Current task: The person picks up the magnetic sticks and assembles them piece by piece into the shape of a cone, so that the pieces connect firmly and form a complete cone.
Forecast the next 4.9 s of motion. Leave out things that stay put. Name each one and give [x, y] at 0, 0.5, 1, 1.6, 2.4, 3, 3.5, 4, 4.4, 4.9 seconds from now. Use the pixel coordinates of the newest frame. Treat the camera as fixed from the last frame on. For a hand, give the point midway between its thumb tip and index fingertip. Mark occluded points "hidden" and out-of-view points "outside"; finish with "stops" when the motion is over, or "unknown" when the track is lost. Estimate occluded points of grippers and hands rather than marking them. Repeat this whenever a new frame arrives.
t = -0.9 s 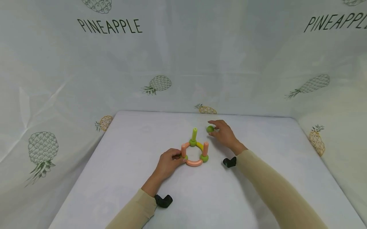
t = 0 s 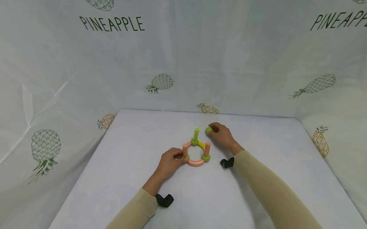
green magnetic ball: [209, 130] [210, 127] [208, 124] [199, 125] [198, 130] [196, 135] [195, 136] [195, 136] stops
left hand: [188, 159] [188, 159] [187, 159] [188, 159] [188, 155] [190, 154] [190, 153] [189, 147] [193, 136] [200, 137]
right hand: [210, 130] [212, 127] [209, 125] [200, 125] [197, 130] [195, 136] [195, 137] [208, 137] [210, 150] [206, 149]

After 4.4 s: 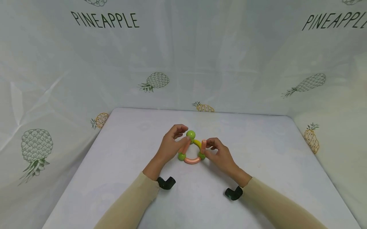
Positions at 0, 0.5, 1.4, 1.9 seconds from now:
left hand: [189, 134] [195, 135] stops
right hand: [206, 148] [201, 147] [198, 147] [198, 146]

